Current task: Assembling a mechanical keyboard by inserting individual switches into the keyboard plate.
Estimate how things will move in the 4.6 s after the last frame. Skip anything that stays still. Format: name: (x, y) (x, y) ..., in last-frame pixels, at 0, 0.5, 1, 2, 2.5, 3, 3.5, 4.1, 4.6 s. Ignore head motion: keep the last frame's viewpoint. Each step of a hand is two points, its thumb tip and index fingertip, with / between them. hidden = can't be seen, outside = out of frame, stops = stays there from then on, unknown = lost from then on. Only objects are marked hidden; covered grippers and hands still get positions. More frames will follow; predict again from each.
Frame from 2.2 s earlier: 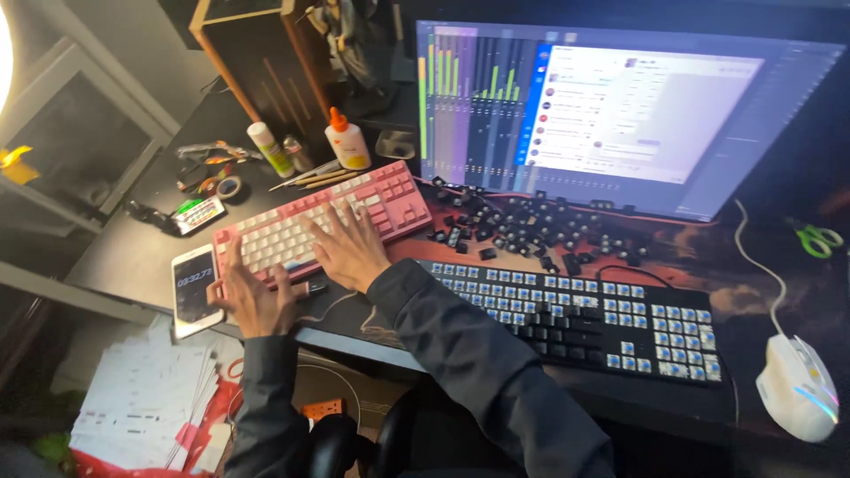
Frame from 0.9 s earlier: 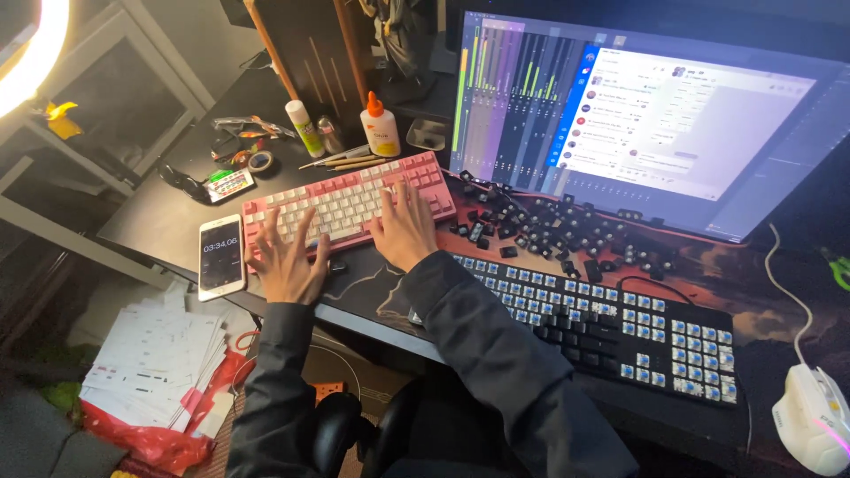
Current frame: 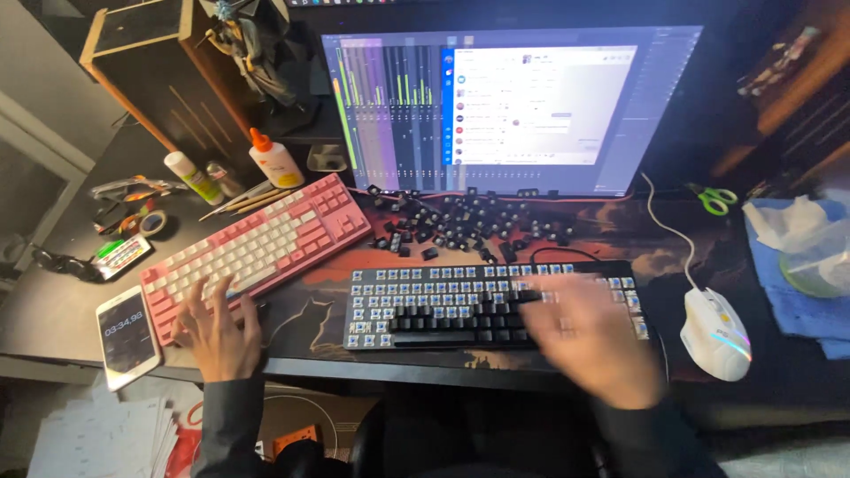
white wired gaming mouse: (715, 333) (711, 322) (711, 318) (711, 315) (704, 308) stops
left hand: (246, 299)/(232, 281) (325, 310)/(318, 284) (407, 356)/(416, 328) (394, 358)/(409, 333) (257, 321)/(237, 298) (246, 321)/(230, 298) (245, 319)/(235, 303) (243, 327)/(223, 296) (241, 322)/(227, 300)
right hand: (533, 314)/(529, 283) (692, 323)/(698, 285) (692, 317)/(699, 288) (698, 321)/(704, 283) (688, 310)/(693, 280) (687, 310)/(697, 275) (687, 311)/(700, 275) (686, 314)/(720, 283) (688, 313)/(719, 280)

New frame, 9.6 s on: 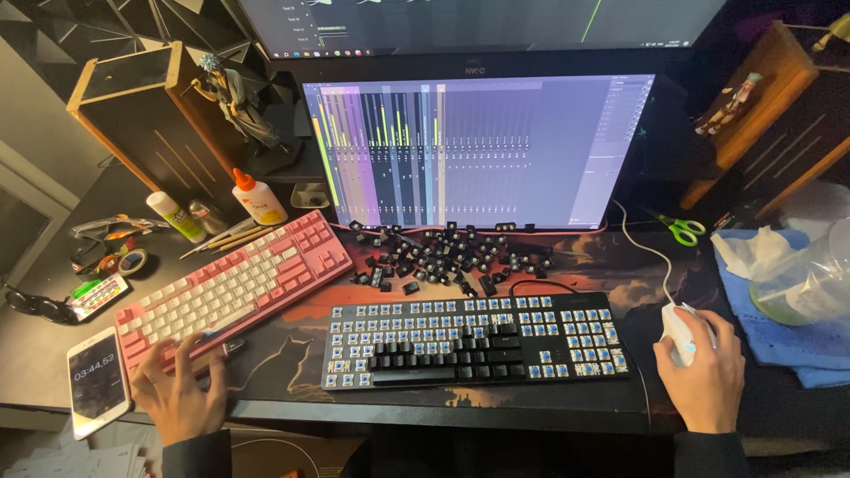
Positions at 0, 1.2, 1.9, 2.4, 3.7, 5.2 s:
right hand: (673, 343)/(677, 311) (672, 345)/(695, 316) (666, 346)/(668, 313) (667, 345)/(666, 315) (669, 345)/(679, 311) (674, 343)/(679, 312)

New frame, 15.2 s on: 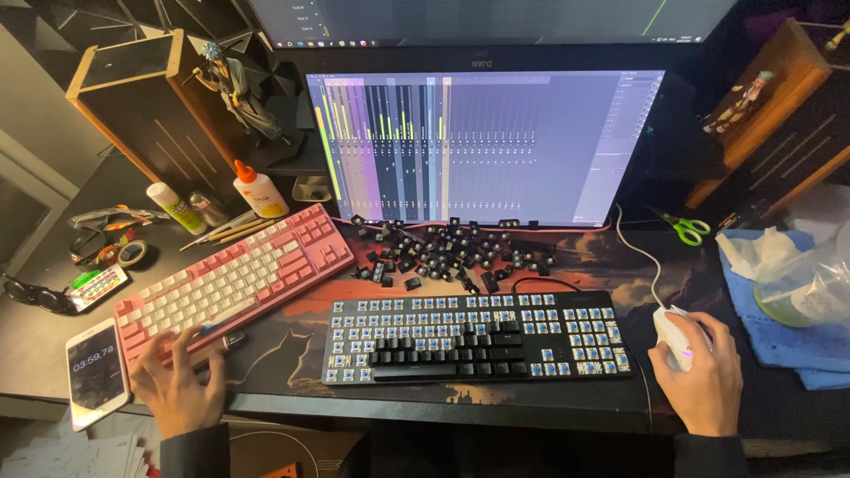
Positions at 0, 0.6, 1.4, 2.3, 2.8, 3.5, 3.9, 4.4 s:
left hand: (218, 353)/(199, 332) (217, 356)/(201, 333) (219, 353)/(200, 333) (218, 355)/(201, 334) (218, 352)/(201, 331) (393, 353)/(388, 328) (476, 344)/(468, 324) (481, 323)/(469, 300)
right hand: (668, 348)/(667, 318) (671, 346)/(674, 315) (671, 345)/(675, 315) (668, 340)/(673, 313) (667, 341)/(671, 312) (527, 330)/(521, 326) (487, 317)/(498, 323) (485, 307)/(498, 318)

